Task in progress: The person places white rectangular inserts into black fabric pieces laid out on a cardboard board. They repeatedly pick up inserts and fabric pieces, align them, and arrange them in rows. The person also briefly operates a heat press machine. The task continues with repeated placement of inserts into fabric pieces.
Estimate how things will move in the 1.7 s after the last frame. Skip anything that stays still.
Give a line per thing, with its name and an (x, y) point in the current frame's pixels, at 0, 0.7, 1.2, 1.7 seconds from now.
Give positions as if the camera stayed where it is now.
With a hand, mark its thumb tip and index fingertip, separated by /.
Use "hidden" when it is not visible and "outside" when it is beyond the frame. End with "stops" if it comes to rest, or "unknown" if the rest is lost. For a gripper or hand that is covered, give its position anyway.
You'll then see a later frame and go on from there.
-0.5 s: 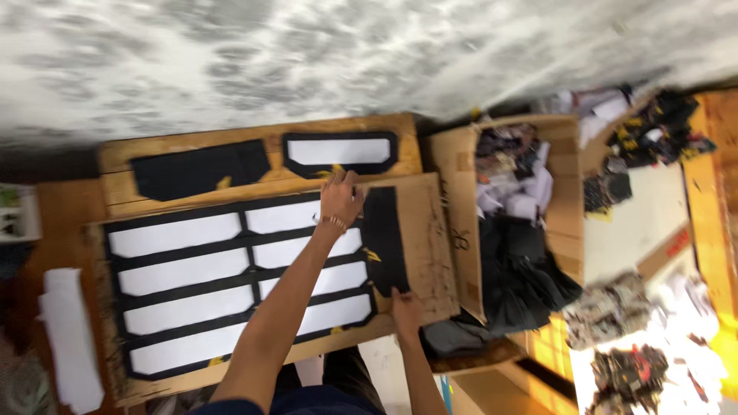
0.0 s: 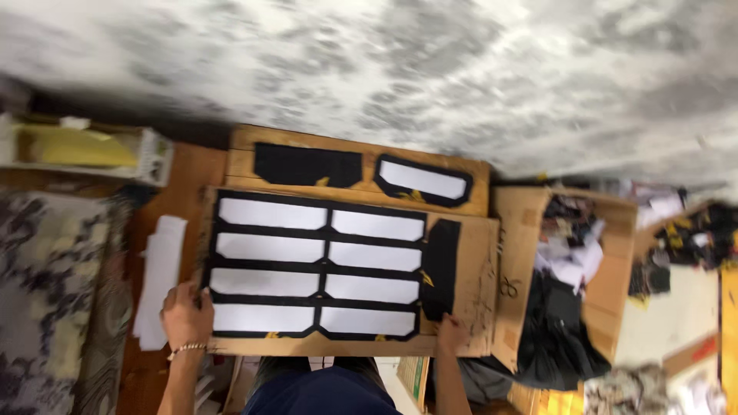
black fabric piece with yellow mark: (439, 269) (421, 269) (424, 254) (445, 276)
white rectangular insert: (159, 281) (143, 286) (142, 276) (327, 318)
left hand: (207, 287)/(198, 281) (161, 288)/(128, 277) (147, 293)/(142, 290) (336, 315)/(342, 290)
right hand: (447, 307)/(447, 310) (421, 296)/(425, 298) (419, 280)/(425, 279) (350, 306)/(348, 302)

